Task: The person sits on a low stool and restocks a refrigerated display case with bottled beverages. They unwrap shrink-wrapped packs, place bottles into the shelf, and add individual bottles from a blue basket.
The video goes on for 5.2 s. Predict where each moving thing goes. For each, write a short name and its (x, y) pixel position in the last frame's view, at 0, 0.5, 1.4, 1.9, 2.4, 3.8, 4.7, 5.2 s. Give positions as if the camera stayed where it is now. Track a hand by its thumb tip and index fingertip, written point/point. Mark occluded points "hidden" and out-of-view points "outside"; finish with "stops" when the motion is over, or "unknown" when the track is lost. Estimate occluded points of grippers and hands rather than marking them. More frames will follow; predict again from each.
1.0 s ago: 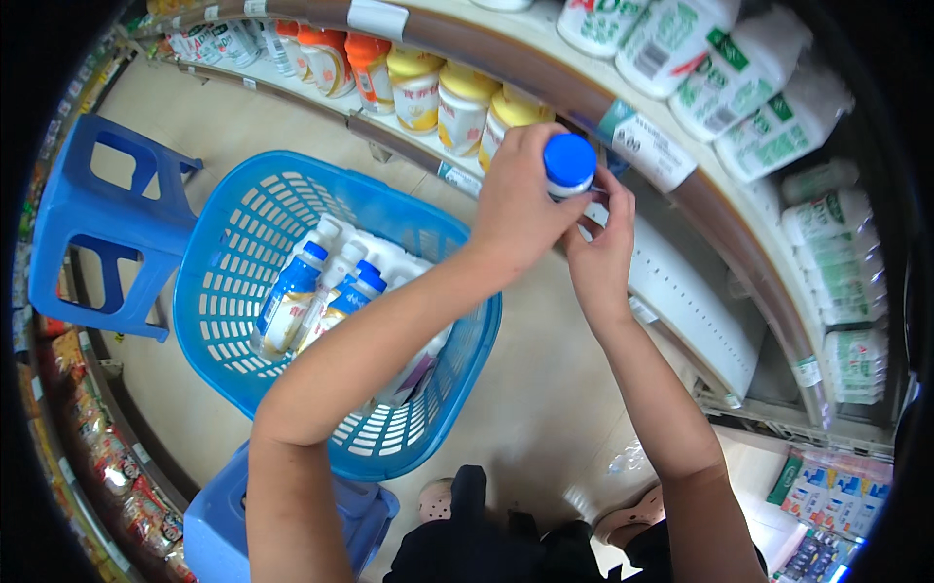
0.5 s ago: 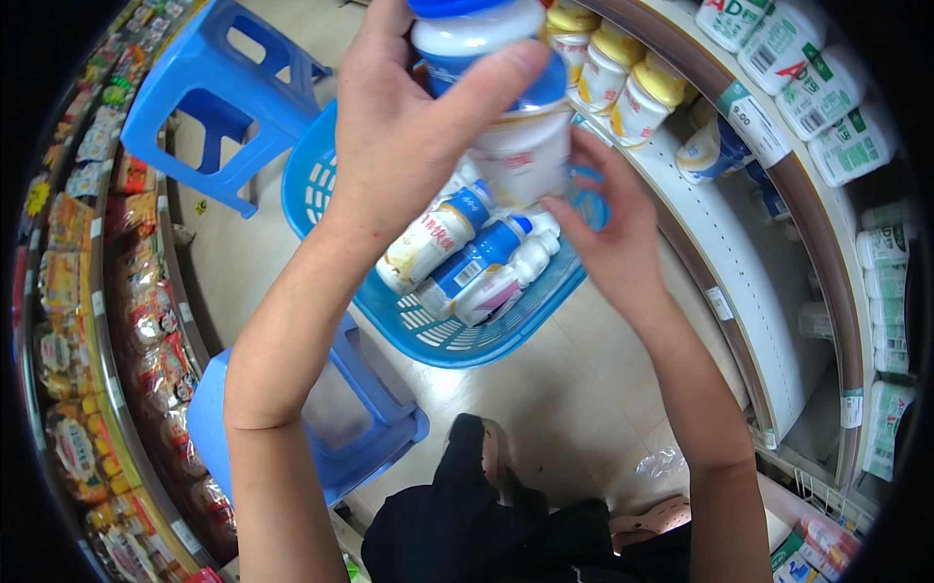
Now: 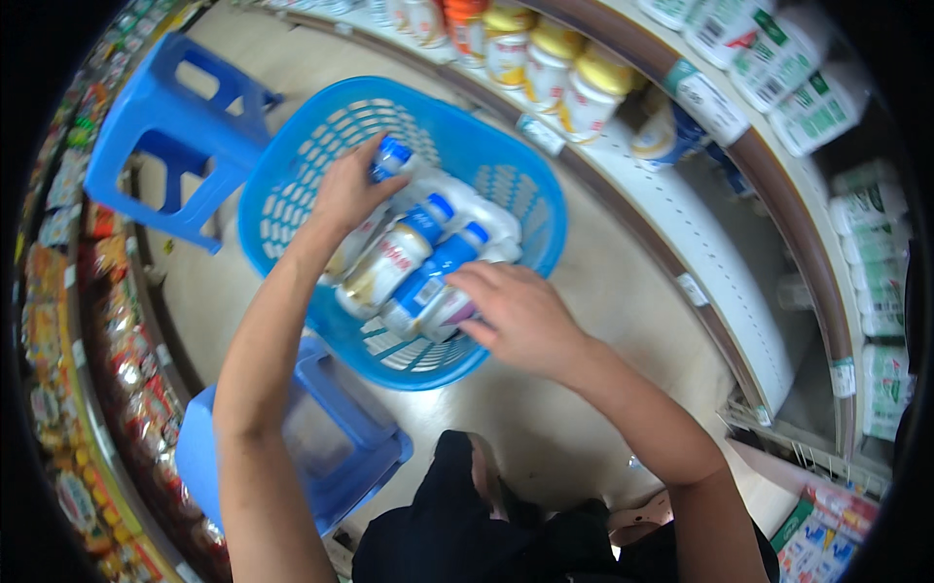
white drink bottle with blue cap: (366, 201) (382, 206) (362, 227) (362, 227) (362, 227) hidden hidden hidden
white drink bottle with blue cap: (667, 134) (667, 134) (667, 134) (683, 127) (690, 135) (377, 218) (357, 237) (357, 237)
left hand: (401, 181)/(386, 130) (412, 201)/(399, 153) (473, 157)/(462, 108) (691, 158)/(655, 109) (707, 163)/(664, 142) (391, 243)/(364, 210) (679, 146)/(676, 121) (715, 172)/(677, 132)
right hand: (469, 322)/(457, 282) (461, 321)/(457, 293) (608, 228)/(624, 195) (651, 167)/(679, 147) (670, 184)/(708, 158) (619, 264)/(628, 227) (676, 151)/(704, 136) (695, 159)/(707, 148)

